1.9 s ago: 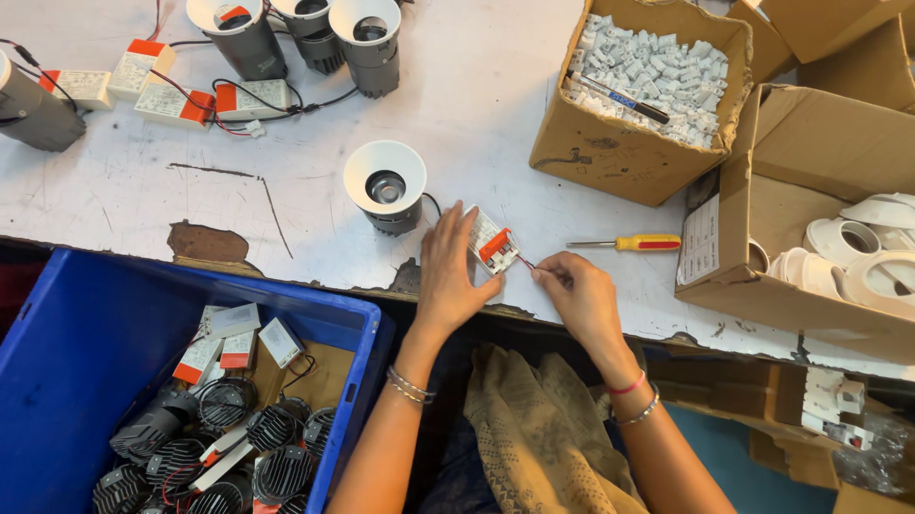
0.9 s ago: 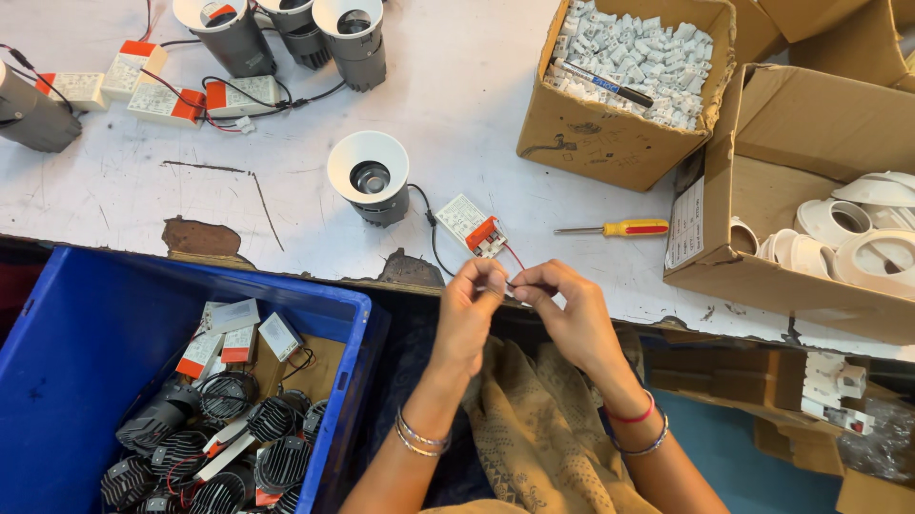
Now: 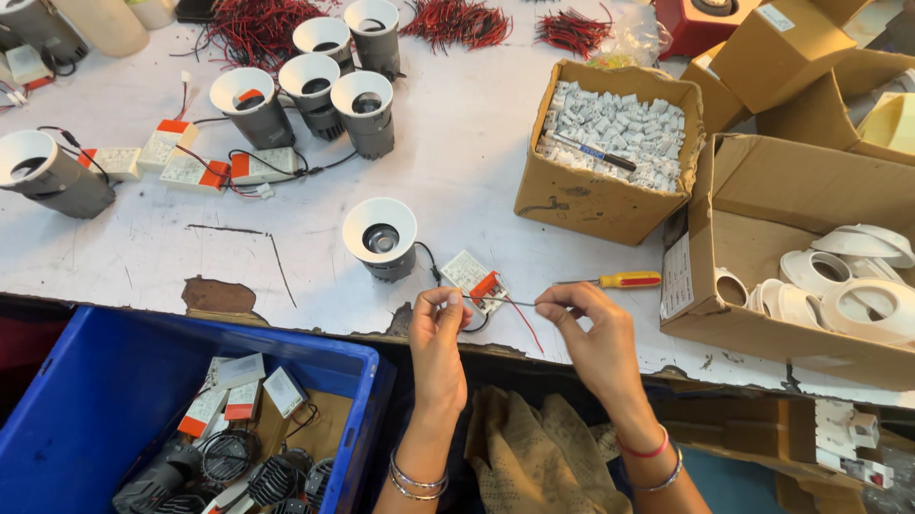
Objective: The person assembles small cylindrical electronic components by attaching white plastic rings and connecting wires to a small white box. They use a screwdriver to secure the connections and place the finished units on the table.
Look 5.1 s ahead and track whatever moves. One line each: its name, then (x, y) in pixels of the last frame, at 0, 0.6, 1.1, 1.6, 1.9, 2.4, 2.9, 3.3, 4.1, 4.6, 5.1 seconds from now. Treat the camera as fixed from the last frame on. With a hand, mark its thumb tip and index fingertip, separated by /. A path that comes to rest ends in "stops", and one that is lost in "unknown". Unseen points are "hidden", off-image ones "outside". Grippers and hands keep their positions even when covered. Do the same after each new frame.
short thin black wire: (503, 300) (512, 307) (520, 315) (520, 333) (523, 336) (528, 343) (532, 356) (516, 354) (482, 338) (414, 391) (396, 393)
left hand: (454, 298)/(457, 298) (521, 320)/(510, 295) (517, 322)/(514, 312) (522, 333)/(522, 333) (525, 336)/(529, 334) (520, 339)/(514, 328) (526, 357)/(525, 351) (507, 350)/(504, 349) (478, 333)/(476, 333) (378, 353)/(383, 354) (361, 353)/(367, 353)
right hand: (543, 308)/(547, 301) (529, 308)/(529, 299) (533, 317)/(532, 307) (531, 326)/(527, 315) (537, 329)/(526, 327) (544, 334)/(535, 334) (541, 362)/(534, 361) (524, 368)/(522, 364) (488, 351)/(489, 347) (414, 216)/(405, 206) (405, 227)/(405, 215)

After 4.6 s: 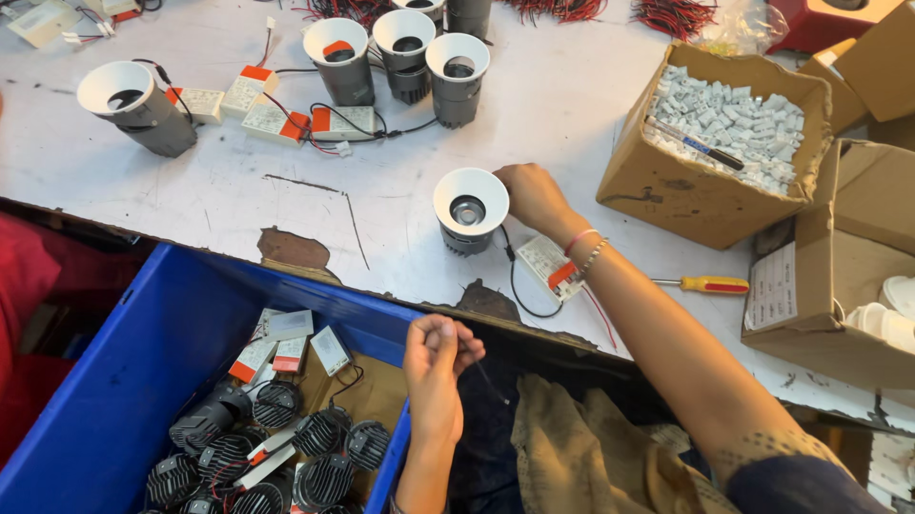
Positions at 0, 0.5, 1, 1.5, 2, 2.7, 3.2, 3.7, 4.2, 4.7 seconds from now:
short thin black wire: hidden hidden (546, 214) (590, 332) (583, 341) (591, 303) (587, 297) stops
left hand: (446, 326)/(450, 327) (430, 324)/(433, 325) (470, 309)/(476, 309) (590, 321)/(585, 316) (582, 330)/(577, 327) (568, 312)/(525, 241) stops
right hand: (489, 192)/(480, 181) (476, 202)/(477, 189) (547, 206)/(545, 211) (598, 341)/(590, 341) (591, 349)/(591, 341) (591, 303)/(597, 305) (588, 298)/(592, 299) stops

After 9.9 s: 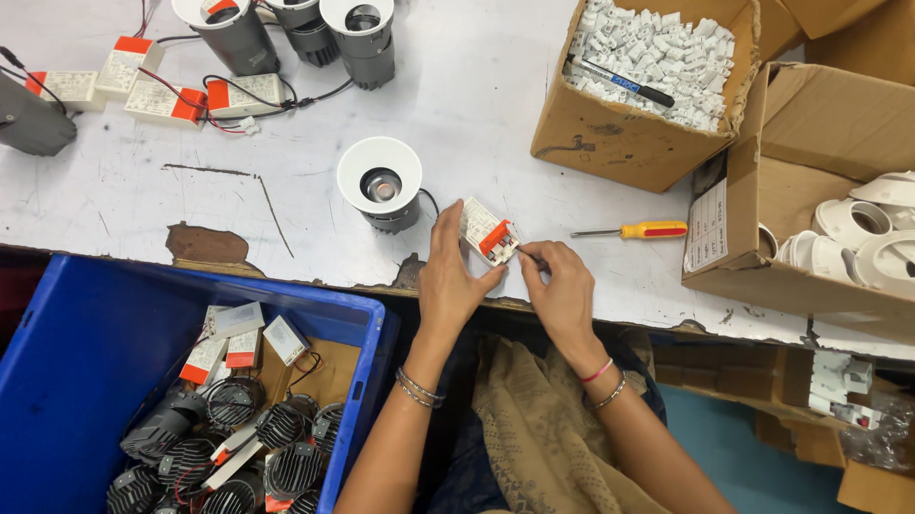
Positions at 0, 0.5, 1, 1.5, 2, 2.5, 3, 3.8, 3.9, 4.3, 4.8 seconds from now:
short thin black wire: (522, 251) (523, 251) (520, 251) (531, 250) (537, 277) (541, 267) (558, 264) (530, 292) (531, 293) (524, 298) (530, 292)
left hand: (504, 270)/(455, 202) (505, 269)/(455, 200) (506, 272)/(462, 204) (503, 265)/(448, 194) (534, 270)/(532, 262) (506, 280)/(514, 283) (523, 316)/(517, 302) (525, 287)/(527, 283) (525, 285)/(526, 283) (520, 286)/(521, 286) (514, 289)/(522, 284)
right hand: (523, 256)/(528, 250) (523, 251)/(529, 253) (520, 251)/(527, 252) (533, 251)/(537, 248) (547, 280)/(539, 274) (568, 259)/(564, 247) (567, 265)/(561, 260) (537, 298)/(542, 295) (534, 300)/(540, 296) (534, 307)/(536, 298) (542, 300)/(544, 292)

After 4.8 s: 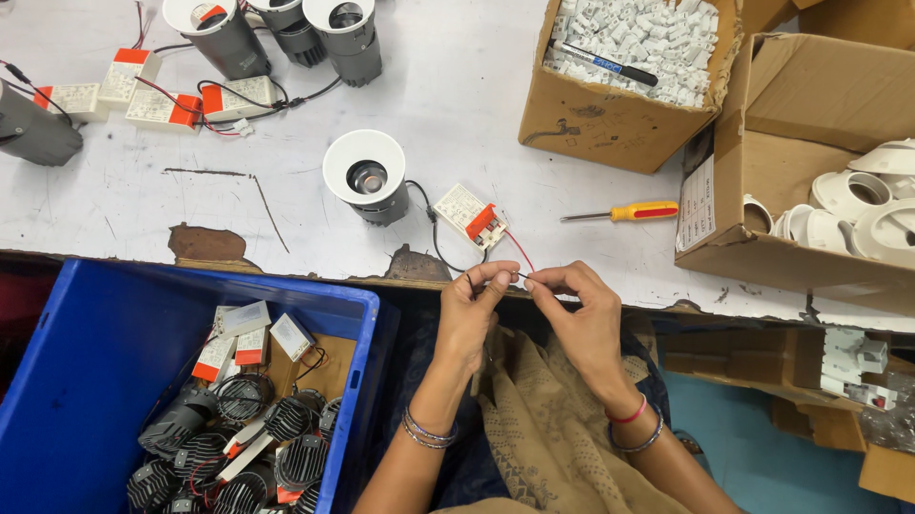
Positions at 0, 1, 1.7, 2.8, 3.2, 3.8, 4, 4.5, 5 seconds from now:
short thin black wire: (522, 277) (520, 242) (515, 238) stops
left hand: (506, 275)/(514, 270) (493, 257)/(439, 195) (494, 256)/(440, 197) stops
right hand: (532, 284)/(535, 277) (522, 244)/(531, 243) (514, 240)/(522, 240) stops

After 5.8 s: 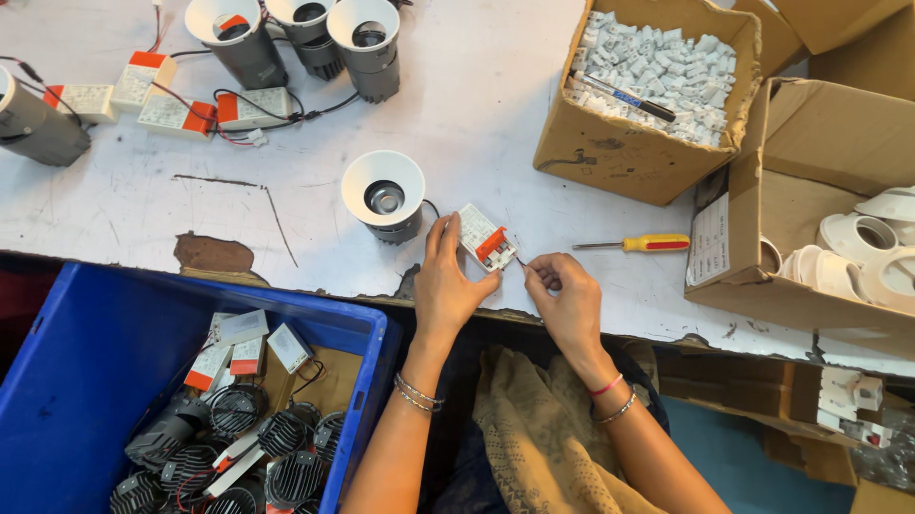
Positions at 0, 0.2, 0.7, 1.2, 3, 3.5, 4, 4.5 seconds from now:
short thin black wire: (528, 267) (531, 269) (536, 289) (528, 286) (553, 343) (558, 337) (551, 325) hidden
left hand: (495, 275)/(451, 216) (499, 272)/(452, 210) (522, 276)/(524, 268) (512, 272)/(513, 267) (535, 295)/(534, 295) (543, 299)/(541, 297) (532, 288)/(529, 288) (547, 288)/(549, 278)

